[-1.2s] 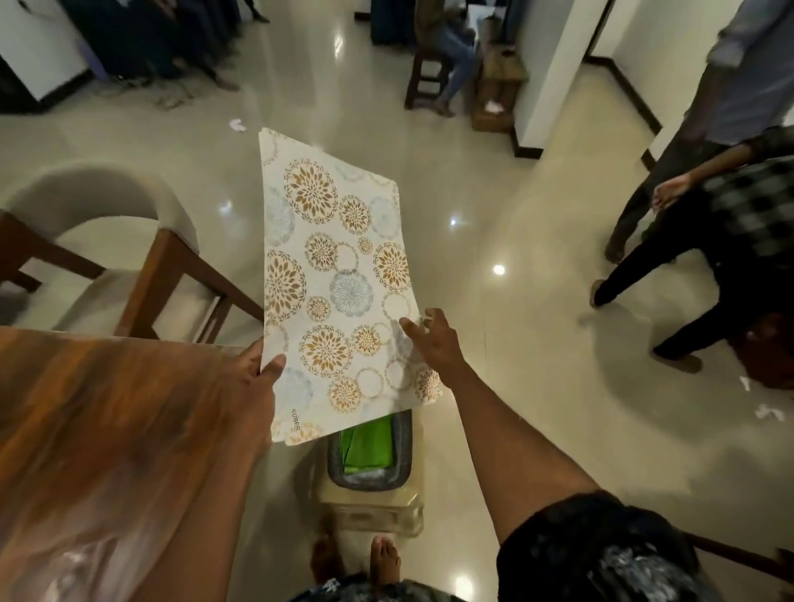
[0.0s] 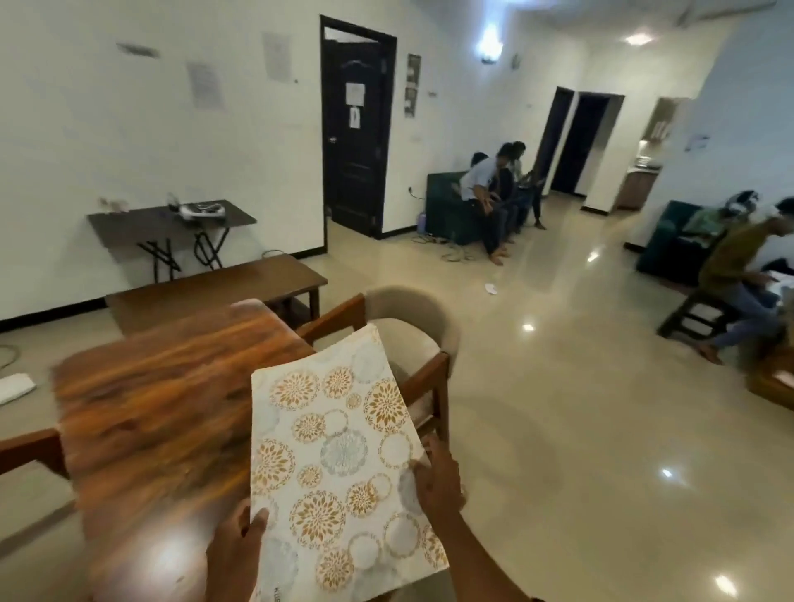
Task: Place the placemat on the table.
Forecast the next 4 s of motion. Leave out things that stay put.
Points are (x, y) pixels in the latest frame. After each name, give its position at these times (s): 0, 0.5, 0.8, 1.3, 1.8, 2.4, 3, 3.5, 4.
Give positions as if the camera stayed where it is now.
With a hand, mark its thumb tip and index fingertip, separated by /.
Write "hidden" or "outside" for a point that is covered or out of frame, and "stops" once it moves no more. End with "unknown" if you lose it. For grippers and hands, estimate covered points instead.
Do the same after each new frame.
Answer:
white floral-patterned placemat: (340, 462) (211, 490) (212, 467) (183, 446) (177, 441) (168, 442) (215, 387) (289, 390) (286, 391)
left hand: (268, 509)/(269, 503) (132, 578)/(143, 562) (133, 547)/(137, 535) (115, 513)/(106, 497) (115, 497)/(105, 478) (127, 492)/(96, 484) (156, 421)/(152, 417) (245, 409)/(247, 404) (247, 417)/(245, 417)
right hand: (419, 462)/(427, 443) (272, 451)/(282, 442) unknown

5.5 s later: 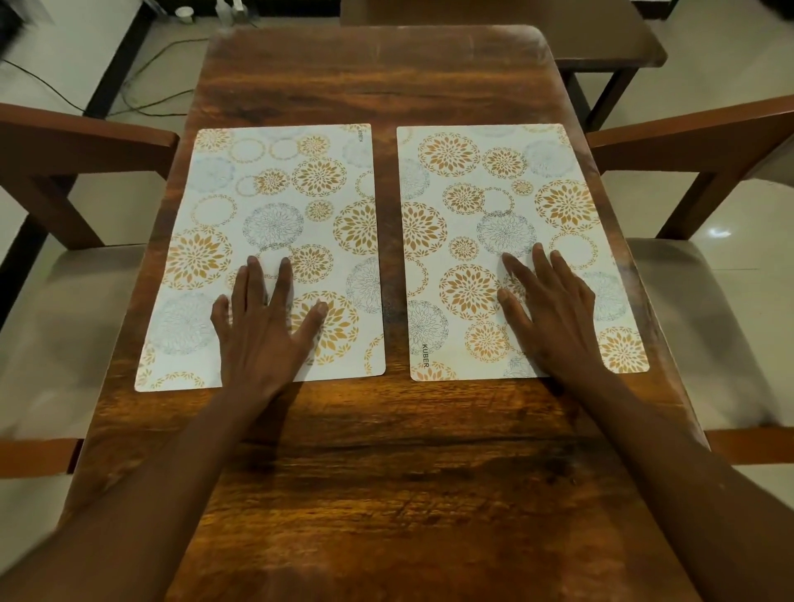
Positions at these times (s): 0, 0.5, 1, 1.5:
left hand: (319, 303)/(281, 257) (319, 302)/(282, 257) (319, 307)/(282, 260) (293, 280)/(249, 223)
right hand: (508, 290)/(515, 253) (508, 290)/(515, 252) (508, 291)/(516, 252) (524, 261)/(532, 223)

